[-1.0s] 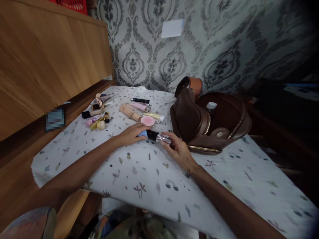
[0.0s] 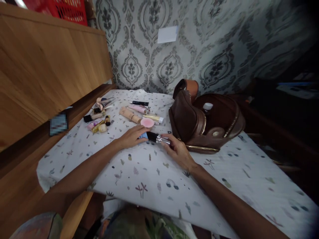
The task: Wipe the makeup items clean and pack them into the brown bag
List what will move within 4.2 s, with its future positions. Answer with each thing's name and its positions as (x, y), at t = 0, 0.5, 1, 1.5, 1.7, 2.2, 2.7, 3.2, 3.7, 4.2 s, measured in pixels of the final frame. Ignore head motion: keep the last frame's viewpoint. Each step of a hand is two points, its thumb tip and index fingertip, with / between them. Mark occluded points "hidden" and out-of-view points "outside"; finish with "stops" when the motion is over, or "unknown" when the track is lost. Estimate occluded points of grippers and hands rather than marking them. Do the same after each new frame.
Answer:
blue cloth: (144, 136) (144, 136) (148, 139) (147, 138) (147, 139) (148, 139) (146, 138) (154, 140) (179, 141) (182, 140)
dark bottle with silver cap: (156, 137) (156, 137) (158, 138) (157, 137) (157, 138) (158, 138) (157, 137) (176, 136) (267, 97) (224, 107)
left hand: (148, 139)/(151, 132) (148, 140)/(152, 131) (153, 141)/(157, 133) (150, 141)/(154, 132) (150, 141)/(154, 132) (151, 141)/(154, 132) (150, 141)/(153, 131) (160, 142)/(168, 130) (192, 138)/(188, 126) (199, 127)/(192, 123)
right hand: (162, 142)/(160, 136) (162, 141)/(163, 140) (165, 137)/(166, 142) (162, 141)/(164, 138) (162, 141)/(163, 140) (163, 139)/(164, 140) (163, 141)/(163, 137) (187, 137)/(184, 135) (311, 79)/(287, 90) (249, 91)/(234, 99)

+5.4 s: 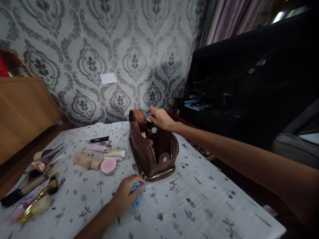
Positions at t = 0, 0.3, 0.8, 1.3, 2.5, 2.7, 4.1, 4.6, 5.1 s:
dark bottle with silver cap: (149, 123) (149, 125) (148, 129) (149, 130) (150, 130) (150, 129) hidden (147, 131) (147, 131)
left hand: (144, 184)/(146, 187) (144, 184)/(146, 187) (144, 184)/(145, 187) (144, 183)/(146, 186) (144, 184)/(145, 187) (144, 184)/(145, 187) (143, 186)/(145, 186) (142, 187)/(144, 186) (135, 187)/(138, 182)
right hand: (150, 116)/(148, 113) (149, 121)/(147, 117) (150, 125)/(147, 123) (150, 124)/(148, 125) (149, 124)/(150, 122) (152, 122)/(150, 123) unknown

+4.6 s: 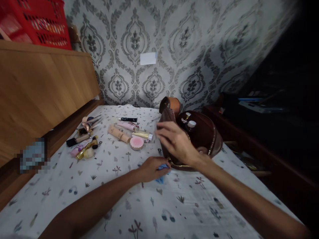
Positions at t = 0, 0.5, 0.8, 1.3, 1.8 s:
blue cloth: (161, 173) (158, 173) (155, 169) (145, 156) (135, 143)
left hand: (170, 170)/(171, 170) (160, 168)/(163, 165) (155, 161)/(157, 160) (153, 155)/(154, 152) (138, 137)/(139, 137)
right hand: (158, 135)/(152, 135) (153, 147)/(147, 145) (153, 152)/(147, 147) (152, 152)/(148, 144) (151, 153)/(148, 147)

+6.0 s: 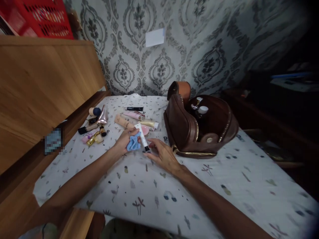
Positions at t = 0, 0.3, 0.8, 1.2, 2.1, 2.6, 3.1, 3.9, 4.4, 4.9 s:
blue cloth: (133, 143) (131, 147) (142, 143) (129, 133) (135, 145) (131, 141) (126, 149) (133, 148) (129, 141) (129, 140)
white tube with black cap: (142, 137) (142, 144) (147, 151) (142, 146) (144, 147) (142, 146) (141, 146) (147, 143) (143, 140) (146, 140)
left hand: (140, 128)/(138, 132) (138, 135)/(133, 135) (148, 148)/(148, 151) (135, 137)/(136, 138) (137, 142)/(138, 144) (134, 137)/(137, 135) (132, 140)/(132, 144) (136, 141)/(139, 139) (133, 135)/(133, 134) (132, 136)/(132, 134)
right hand: (146, 152)/(147, 143) (148, 150)/(148, 148) (147, 154)/(149, 152) (149, 152)/(150, 153) (151, 150)/(151, 150) (149, 149)/(149, 148) (148, 149)/(148, 148) (152, 141)/(156, 146) (151, 143)/(155, 144) (152, 146)/(154, 148)

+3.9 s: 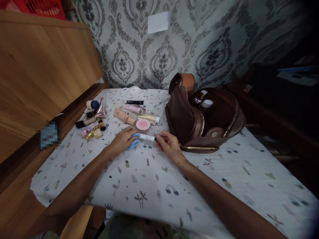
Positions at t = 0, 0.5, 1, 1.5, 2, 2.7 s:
blue cloth: (134, 142) (130, 135) (130, 134) (140, 151) stops
white tube with black cap: (148, 137) (145, 134) (148, 134) (176, 115) (206, 96) (200, 102)
left hand: (137, 135)/(140, 133) (134, 128)/(134, 128) (133, 130)/(133, 128) (150, 143)/(148, 139) (151, 144)/(150, 143) (151, 144)/(149, 144)
right hand: (154, 134)/(158, 140) (153, 136)/(157, 138) (155, 140)/(156, 142) (197, 114)/(194, 113) (218, 87)/(215, 85) (206, 95)/(205, 96)

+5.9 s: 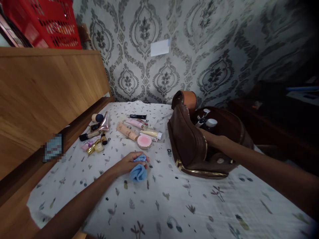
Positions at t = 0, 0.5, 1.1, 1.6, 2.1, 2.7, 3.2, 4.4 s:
blue cloth: (139, 170) (138, 170) (137, 171) (121, 140) (107, 132) (124, 130) hidden (139, 156)
pale pink tube: (136, 123) (136, 123) (136, 123) (136, 123) (136, 123) (136, 123) (144, 126) (155, 155)
left hand: (148, 163)/(148, 162) (147, 164)/(147, 163) (147, 164)/(148, 163) (125, 138)/(127, 137) (109, 128)/(103, 124) (125, 124)/(128, 121) (141, 134)/(146, 124) (140, 142)/(141, 139)

